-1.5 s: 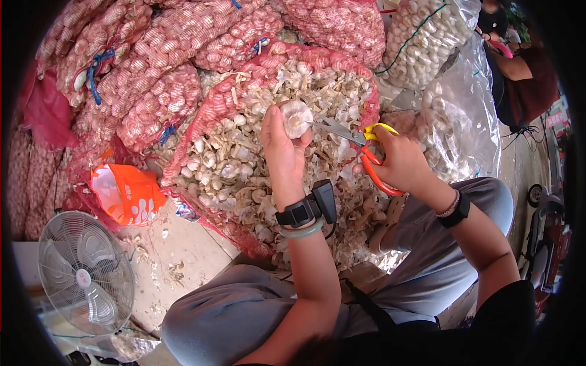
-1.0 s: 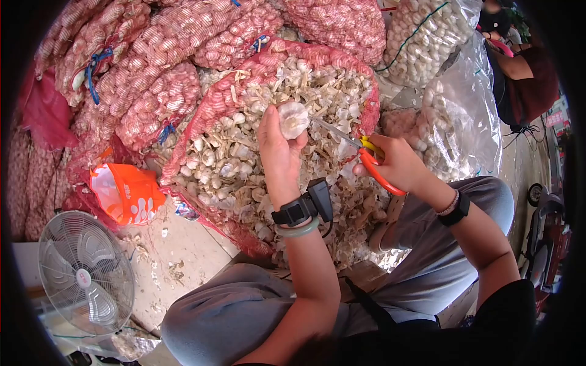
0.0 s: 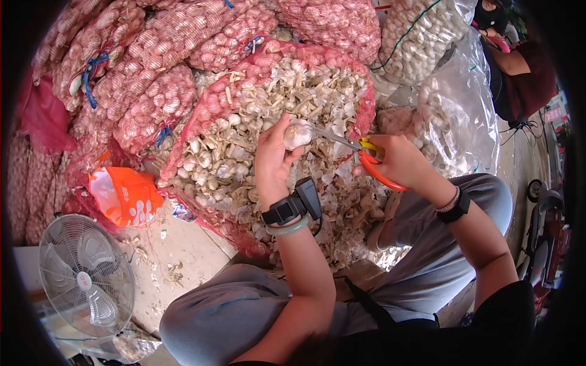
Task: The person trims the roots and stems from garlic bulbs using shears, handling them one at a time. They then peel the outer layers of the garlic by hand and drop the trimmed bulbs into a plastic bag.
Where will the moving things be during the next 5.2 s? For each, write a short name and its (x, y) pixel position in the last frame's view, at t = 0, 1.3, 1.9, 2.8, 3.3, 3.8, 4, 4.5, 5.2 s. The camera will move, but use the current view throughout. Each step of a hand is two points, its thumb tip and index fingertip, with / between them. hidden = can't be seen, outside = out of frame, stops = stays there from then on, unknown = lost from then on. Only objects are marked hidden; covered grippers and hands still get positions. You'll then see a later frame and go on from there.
white garlic bulb: (298, 135) (347, 144) (349, 123) (344, 141) (355, 159) (349, 136) (354, 135) (362, 130) (366, 127)
shears with orange and yellow handles: (360, 148) (372, 127) (398, 102) (377, 128) (397, 99) (384, 105) (386, 105) (399, 102) (406, 99)
left hand: (286, 112)/(297, 123) (347, 124)/(352, 130) (357, 124)/(355, 113) (356, 159)/(349, 129) (356, 185)/(363, 146) (362, 163)/(355, 120) (365, 159)/(359, 116) (360, 132)/(356, 115) (364, 127)/(357, 125)
right hand: (355, 173)/(373, 155) (362, 134)/(372, 125) (370, 125)/(382, 115) (360, 145)/(366, 117) (376, 117)/(385, 101) (362, 131)/(369, 122) (358, 139)/(370, 129) (367, 134)/(383, 121) (370, 126)/(388, 119)

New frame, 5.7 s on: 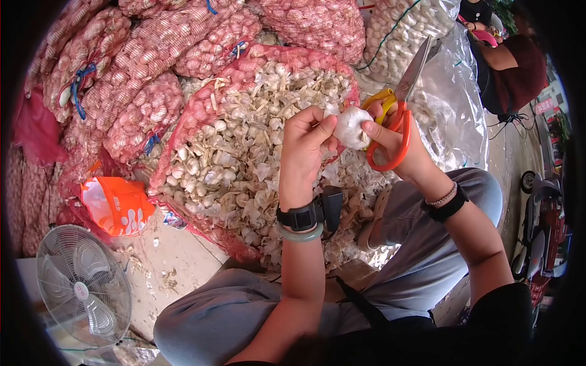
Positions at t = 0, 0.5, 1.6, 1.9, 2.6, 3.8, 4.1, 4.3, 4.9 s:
white garlic bulb: (353, 127) (360, 118) (350, 118) (353, 119) (344, 126) (325, 120) (347, 119) stops
shears with orange and yellow handles: (399, 99) (400, 96) (404, 96) (405, 95) (395, 104) (394, 100) (375, 123) (394, 116) (418, 94)
left hand: (332, 114)/(327, 127) (286, 111)/(291, 113) (342, 113)/(343, 104) (340, 116)/(346, 104) (342, 124)/(343, 106) (326, 124)/(318, 98) (328, 108)/(339, 101) (334, 108)/(345, 107) (340, 112)/(346, 100)
right hand: (360, 124)/(376, 117) (376, 105)/(367, 108) (362, 122)/(381, 107) (367, 119)/(384, 107) (358, 122)/(373, 111) (368, 114)/(379, 100) (354, 139)/(365, 103) (360, 129)/(376, 105) (379, 101)/(395, 96)

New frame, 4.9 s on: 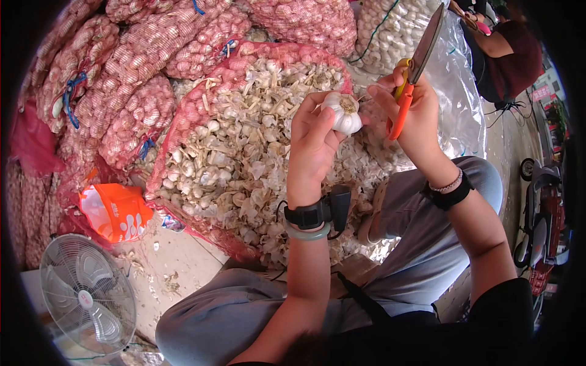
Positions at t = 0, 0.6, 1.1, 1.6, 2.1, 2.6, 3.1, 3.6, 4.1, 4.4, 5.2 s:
white garlic bulb: (342, 113) (348, 111) (317, 102) (274, 109) (278, 115) (271, 119) (279, 113) (276, 113) (268, 111) (276, 113) (276, 119)
shears with orange and yellow handles: (410, 82) (384, 85) (386, 83) (345, 110) (345, 118) (338, 127) (336, 123) stops
left hand: (329, 106)/(335, 93) (366, 129)/(342, 90) (310, 112)/(310, 77) (235, 109)/(269, 84) (245, 108)/(279, 92) (243, 108)/(273, 95) (247, 110)/(271, 92) (250, 120)/(265, 92) (247, 114)/(257, 93) (270, 116)/(266, 93) (248, 111)/(270, 105)
right hand: (369, 92)/(386, 86) (350, 106)/(361, 86) (361, 100)/(377, 94) (344, 135)/(362, 101) (345, 139)/(360, 110) (337, 144)/(357, 132) (332, 147)/(353, 116) (331, 147)/(355, 128) (328, 148)/(353, 129) (331, 143)/(352, 119) (329, 150)/(351, 116)

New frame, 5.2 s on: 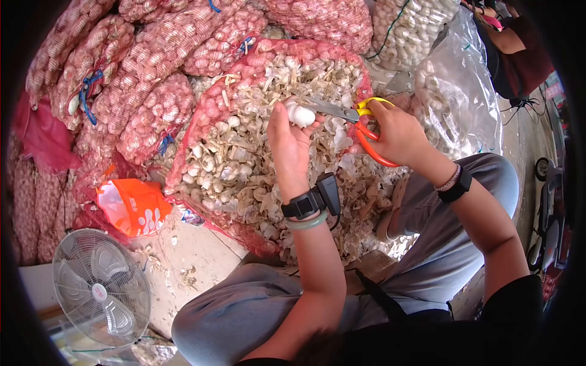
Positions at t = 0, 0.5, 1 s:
shears with orange and yellow handles: (355, 116) (357, 116) (364, 105)
left hand: (271, 105)/(293, 99) (279, 102)/(302, 102) (358, 108)/(373, 119)
right hand: (351, 144)/(372, 111) (352, 137)/(374, 126) (361, 131)/(372, 113)

